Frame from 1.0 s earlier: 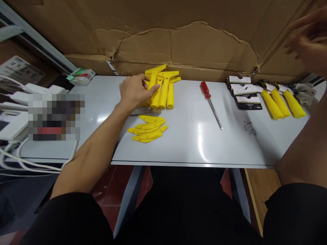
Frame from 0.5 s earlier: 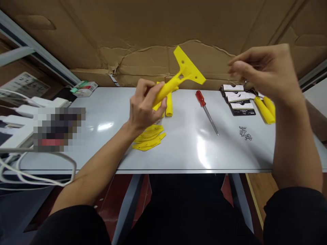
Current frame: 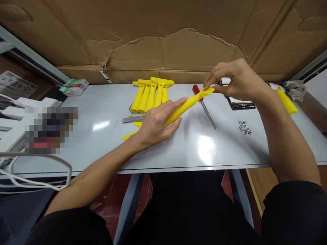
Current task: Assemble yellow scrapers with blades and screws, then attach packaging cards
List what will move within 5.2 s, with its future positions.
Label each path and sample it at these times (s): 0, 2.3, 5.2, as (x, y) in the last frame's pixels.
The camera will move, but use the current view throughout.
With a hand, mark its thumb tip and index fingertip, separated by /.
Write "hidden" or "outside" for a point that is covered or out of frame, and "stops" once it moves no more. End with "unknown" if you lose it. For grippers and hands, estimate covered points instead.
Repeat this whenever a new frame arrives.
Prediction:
yellow scraper handle: (184, 108) (191, 130) (191, 130)
metal scraper blade: (135, 118) (144, 119) (199, 96)
left hand: (181, 122)/(187, 100) (137, 119)/(137, 119) (178, 99)/(170, 90)
right hand: (207, 90)/(204, 90) (197, 107)/(190, 104) (216, 104)/(215, 101)

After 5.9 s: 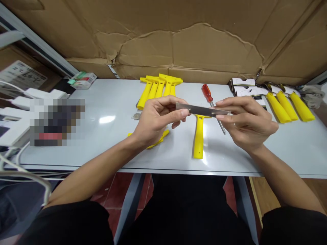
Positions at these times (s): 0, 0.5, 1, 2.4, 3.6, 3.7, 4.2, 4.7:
yellow scraper handle: (199, 133) (199, 133) (199, 133) (199, 133) (199, 133) (200, 131) (193, 129) (196, 117)
metal scraper blade: (202, 111) (202, 111) (200, 112) (199, 126) (226, 90) (225, 94) (218, 107) (217, 109)
left hand: (190, 113)/(188, 109) (193, 114)/(189, 113) (193, 114)/(184, 117) (202, 130)/(197, 138) (203, 134)/(205, 122) (204, 140)/(206, 127) (189, 136)/(198, 123) (184, 122)/(199, 114)
right hand: (218, 121)/(216, 121) (215, 121)/(216, 118) (218, 122)/(228, 114) (205, 132)/(202, 126) (227, 101)/(228, 96) (223, 103)/(225, 102) (217, 111)/(218, 104) (215, 116)/(219, 110)

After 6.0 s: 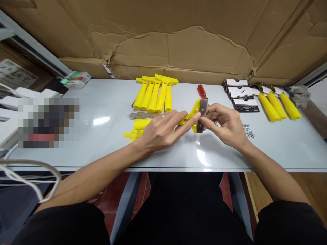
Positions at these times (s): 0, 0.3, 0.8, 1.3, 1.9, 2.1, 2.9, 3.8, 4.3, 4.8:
yellow scraper handle: (184, 120) (180, 116) (133, 86) (141, 91) (150, 98) (151, 99) (181, 117) (180, 118) (182, 120) (184, 119)
metal scraper blade: (202, 116) (198, 109) (155, 65) (162, 71) (175, 86) (175, 86) (197, 117) (197, 107) (196, 115) (203, 116)
yellow clamp plate: hidden hidden (150, 138) (150, 138) (158, 140) (185, 108) (200, 109) (200, 116) stops
left hand: (181, 123)/(203, 117) (177, 117)/(199, 107) (147, 83)/(152, 63) (154, 88)/(160, 68) (163, 97)/(172, 85) (163, 99)/(174, 86) (176, 119)/(198, 109) (178, 119)/(200, 110) (181, 121)/(194, 114) (185, 125)/(197, 119)
right hand: (200, 126)/(201, 116) (206, 112)/(204, 111) (217, 102)/(214, 102) (180, 141)/(173, 129) (168, 146)/(160, 147) (195, 119)/(187, 108) (203, 111)/(200, 103) (203, 118)/(199, 96) (198, 117)/(195, 110) (197, 115)/(200, 113)

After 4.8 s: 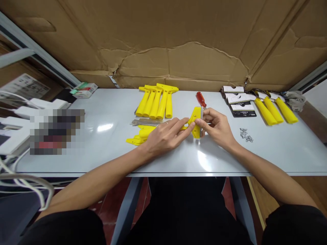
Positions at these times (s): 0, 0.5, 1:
yellow scraper handle: (183, 125) (172, 126) (172, 128)
metal scraper blade: (201, 122) (195, 120) (195, 124)
yellow clamp plate: (197, 122) (190, 121) (190, 124)
left hand: (184, 130)/(195, 125) (189, 126)/(186, 116) (188, 125)/(185, 118)

